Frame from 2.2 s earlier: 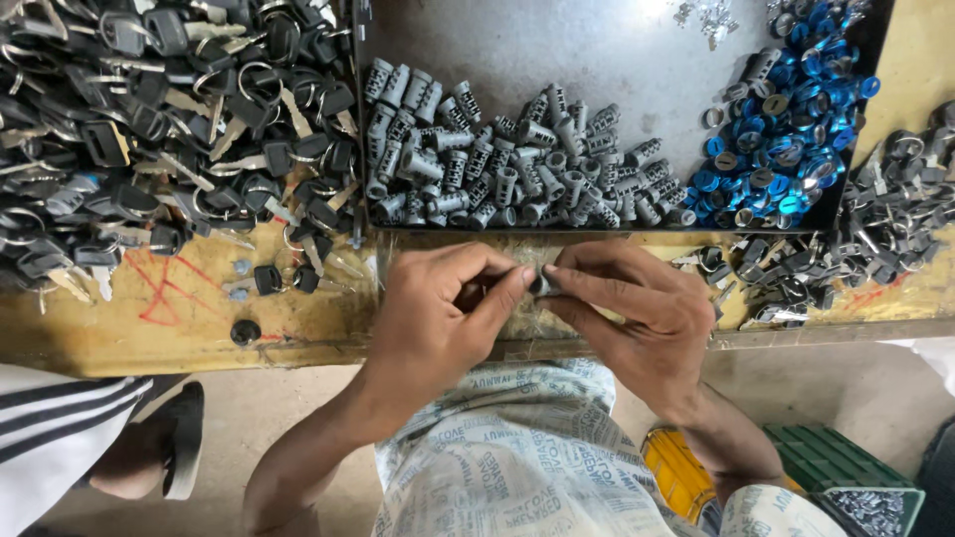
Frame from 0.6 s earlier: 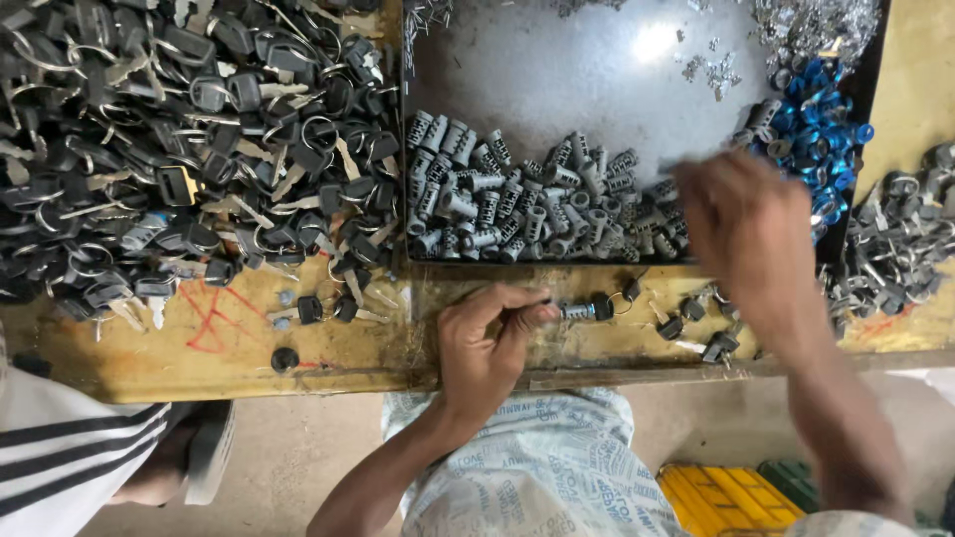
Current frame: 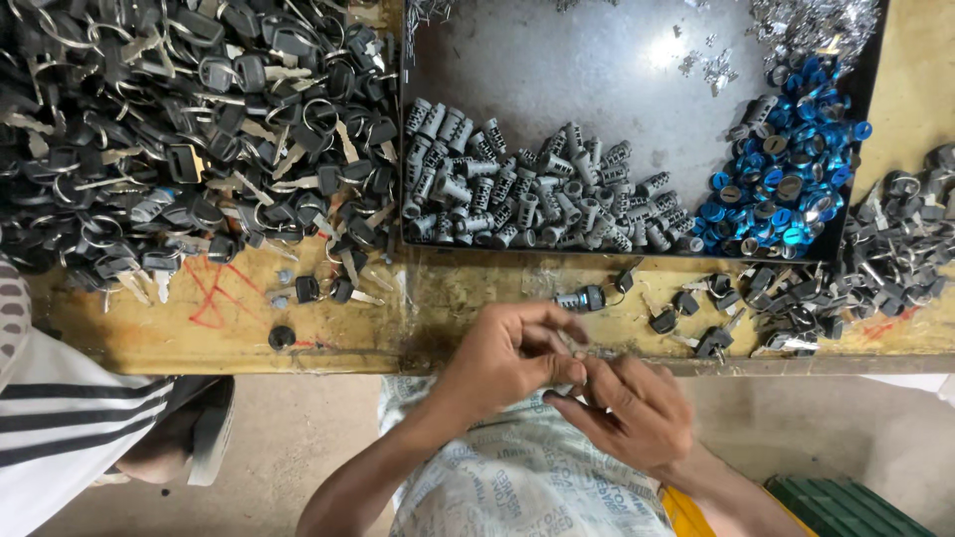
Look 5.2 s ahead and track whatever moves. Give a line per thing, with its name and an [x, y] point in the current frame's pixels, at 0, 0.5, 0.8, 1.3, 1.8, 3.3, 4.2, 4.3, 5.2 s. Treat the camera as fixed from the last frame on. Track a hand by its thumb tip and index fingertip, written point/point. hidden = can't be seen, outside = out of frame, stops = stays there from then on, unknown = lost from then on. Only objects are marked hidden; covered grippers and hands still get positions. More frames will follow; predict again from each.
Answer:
grey lock cylinder: [554, 315] [547, 320] [523, 306] [525, 318] [529, 316] hidden hidden hidden hidden
blue lock cap: [589, 285] [553, 315] [529, 302] [531, 314] [536, 314] hidden hidden hidden hidden
black key pair with lock cylinder attached: [592, 297] [592, 297] [587, 295] [609, 290] [568, 293] hidden hidden hidden hidden
left hand: [577, 368]/[576, 345] [553, 317]/[565, 309] [526, 308]/[538, 295] [530, 322]/[540, 302] [533, 317]/[538, 299] [547, 316]/[554, 334] [553, 315]/[563, 294] [559, 327]/[568, 304] [556, 307]/[555, 312]
right hand: [562, 389]/[591, 359] [631, 334]/[606, 313] [626, 330]/[611, 292] [628, 297]/[627, 286] [552, 320]/[574, 323] [703, 87]/[700, 77] [597, 287]/[612, 278] [578, 309]/[595, 296] [650, 73]/[631, 72]

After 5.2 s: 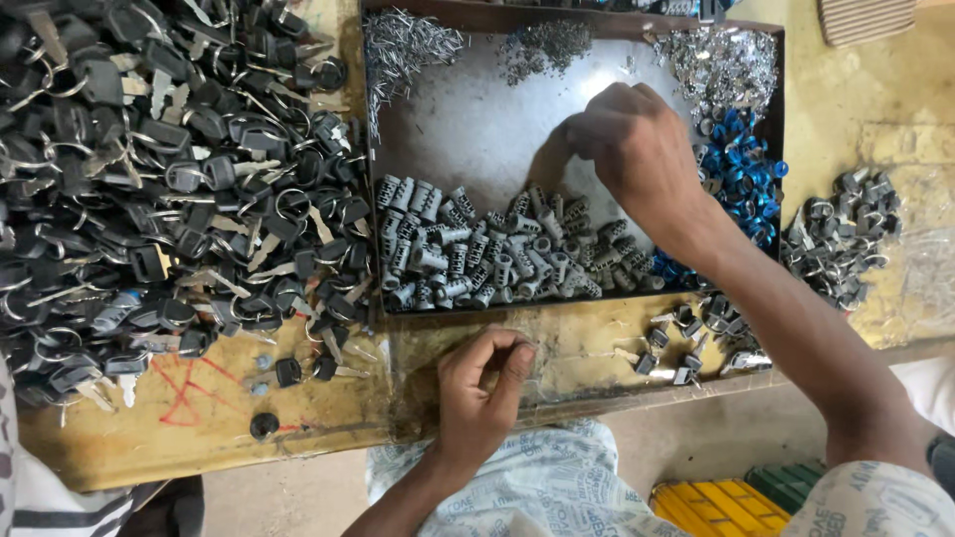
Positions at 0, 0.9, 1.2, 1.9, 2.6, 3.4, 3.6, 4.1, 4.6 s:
thin metal pin: hidden hidden hidden hidden hidden hidden [481, 76] [510, 206] [541, 343]
left hand: [529, 351]/[528, 355] [516, 340]/[520, 345] [514, 338]/[520, 345] [538, 348]/[540, 350] [532, 337]/[532, 342] [506, 341]/[511, 345] [512, 345]/[514, 348] [506, 344]/[516, 350] [524, 340]/[540, 342]
right hand: [588, 128]/[570, 127] [563, 116]/[560, 110] [553, 112]/[557, 108] [559, 345]/[549, 343] [545, 342]/[546, 341] [500, 117]/[486, 102] [488, 93]/[481, 80] [531, 234]/[537, 224] [546, 347]/[564, 342]

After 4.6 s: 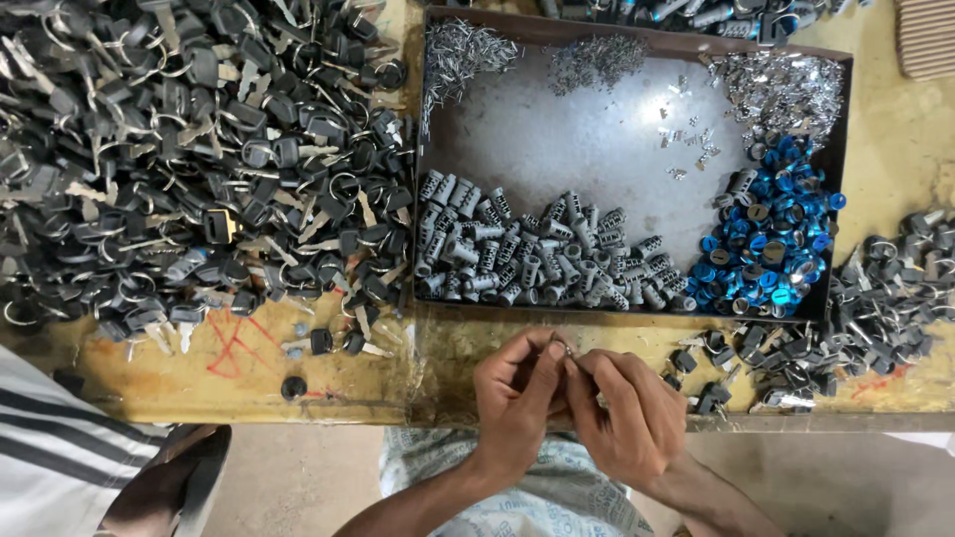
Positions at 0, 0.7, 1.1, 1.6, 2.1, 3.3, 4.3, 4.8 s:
grey lock cylinder: hidden hidden hidden hidden [562, 198] [557, 358] [550, 372] [548, 368]
left hand: [553, 348]/[568, 353] [550, 365]/[561, 366] [549, 377]/[564, 372] [537, 351]/[541, 359] [533, 351]/[544, 358] [552, 351]/[542, 350] [554, 374]/[546, 365] [554, 373]/[546, 365]
right hand: [573, 357]/[592, 354] [556, 374]/[565, 349] [560, 379]/[561, 357] [541, 204]/[543, 185] [571, 217]/[563, 193] [560, 380]/[565, 346] [681, 213]/[682, 202] [701, 218]/[703, 214]

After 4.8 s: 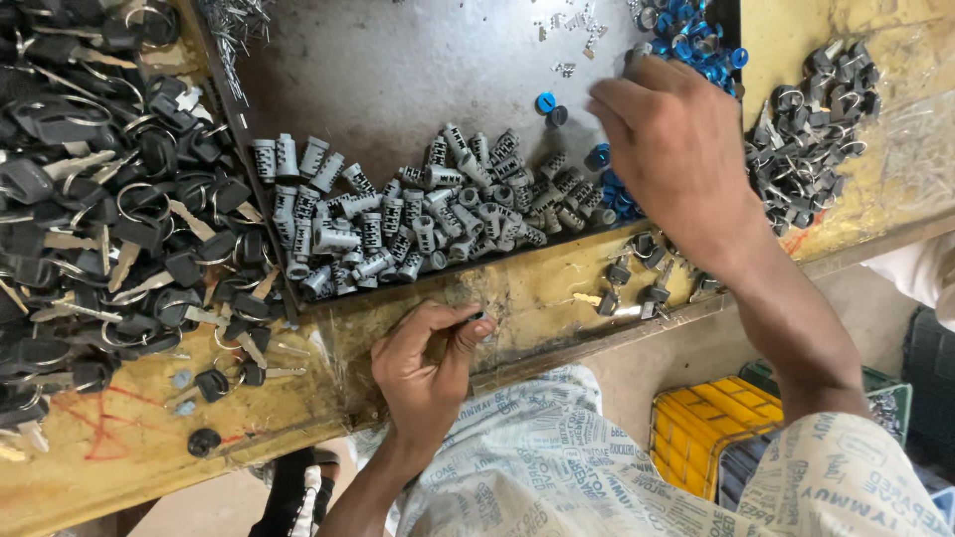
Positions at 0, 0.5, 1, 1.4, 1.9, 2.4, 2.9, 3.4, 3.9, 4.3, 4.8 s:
grey lock cylinder: [476, 316] [469, 318] [482, 308] [481, 305] [488, 307] [509, 331] [496, 333] [485, 335] [483, 328] [459, 339] [499, 339]
blue lock cap: [545, 103] [545, 103] [499, 151] [507, 115] [489, 62] [513, 325] [497, 328] [483, 331] [486, 320] [464, 332] [503, 337]
pair of black-headed keys on a ring: [612, 289] [612, 289] [612, 289] [612, 289] [612, 289] [612, 289] [612, 289] [612, 291] [572, 310] [499, 342] [513, 308]
left hand: [483, 320]/[473, 314] [469, 320]/[461, 309] [474, 312]/[468, 300] [483, 310]/[477, 302] [486, 311]/[485, 302] [492, 337]/[490, 325] [532, 378]/[534, 356] [479, 335]/[475, 314] [491, 328]/[489, 308] [460, 334]/[468, 312] [476, 337]/[485, 314]
right hand: [594, 107]/[596, 102] [548, 198]/[560, 200] [528, 147]/[544, 133] [520, 113]/[524, 105] [519, 68]/[506, 53] [528, 336]/[532, 315] [522, 394]/[541, 363] [610, 343]/[597, 310] [594, 289]/[574, 290] [507, 324]/[514, 317] [523, 314]/[518, 313]

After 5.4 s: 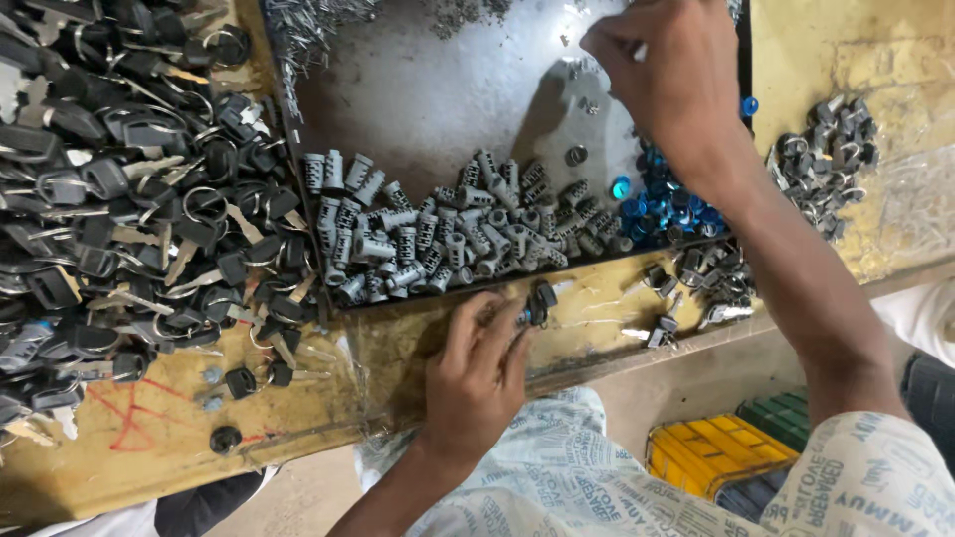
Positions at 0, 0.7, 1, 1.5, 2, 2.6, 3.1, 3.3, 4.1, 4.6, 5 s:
left hand: [524, 338]/[518, 305] [491, 311]/[485, 303] [482, 311]/[484, 305] [512, 341]/[524, 335] [491, 323]/[492, 313] [519, 327]/[528, 327] [534, 320]/[533, 325] [528, 318]/[530, 323] [499, 307]/[502, 310] stops
right hand: [593, 49]/[600, 47] [582, 43]/[586, 34] [560, 66]/[568, 57] [541, 322]/[539, 316] [543, 61]/[538, 58] [557, 335]/[551, 324] [559, 308]/[546, 306] [550, 306]/[539, 297] [409, 101]/[398, 79] [393, 73]/[380, 67] [390, 70]/[369, 65]

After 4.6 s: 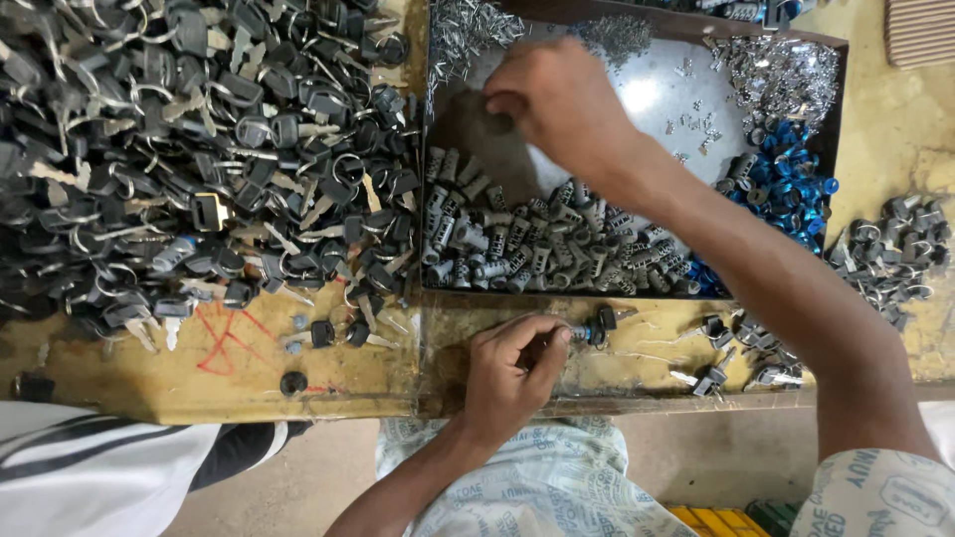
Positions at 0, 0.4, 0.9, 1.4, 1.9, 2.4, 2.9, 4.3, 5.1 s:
grey lock cylinder: hidden hidden hidden hidden hidden hidden [563, 139] [558, 350] [551, 351]
blue lock cap: [694, 238] [694, 238] [694, 238] [694, 238] [694, 238] [694, 238] [694, 238] [694, 238] [660, 193]
left hand: [565, 334]/[565, 332] [561, 330]/[559, 328] [537, 338]/[552, 334] [539, 351]/[552, 341] [540, 345]/[551, 336] [524, 345]/[534, 347] [513, 332]/[524, 342] [554, 344]/[551, 338] [547, 349]/[552, 346]
right hand: [506, 104]/[496, 97] [504, 101]/[488, 93] [562, 345]/[576, 327] [575, 343]/[590, 343] [569, 355]/[559, 326] [586, 273]/[578, 257] [591, 149]/[555, 131] [595, 354]/[563, 328] [658, 184]/[672, 185]

